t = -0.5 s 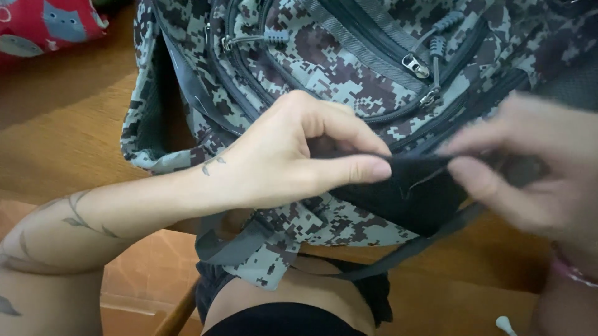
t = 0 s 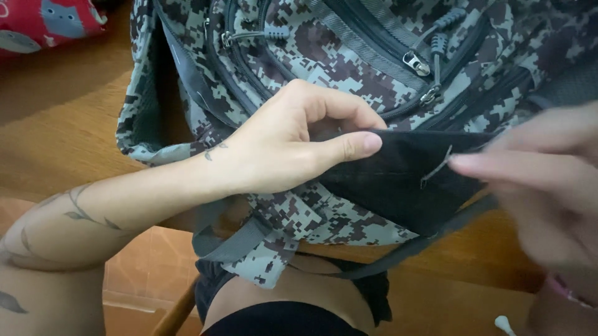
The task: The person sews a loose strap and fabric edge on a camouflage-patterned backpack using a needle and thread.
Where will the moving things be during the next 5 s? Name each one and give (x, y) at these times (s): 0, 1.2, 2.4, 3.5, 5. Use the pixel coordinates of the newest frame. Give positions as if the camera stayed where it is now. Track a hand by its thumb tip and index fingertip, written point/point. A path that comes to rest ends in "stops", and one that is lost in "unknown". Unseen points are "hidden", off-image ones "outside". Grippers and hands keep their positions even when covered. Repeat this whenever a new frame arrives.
sewing needle with thread: (441, 164) (425, 143) hidden (433, 157) (380, 183)
left hand: (381, 141)/(389, 146) (377, 149)/(397, 153) (395, 182)/(400, 171) (398, 164)/(408, 162) (396, 166)/(409, 159)
right hand: (491, 206)/(451, 158) (439, 144)/(435, 136) (409, 157)/(417, 167) (437, 158)/(439, 151) (433, 162)/(480, 138)

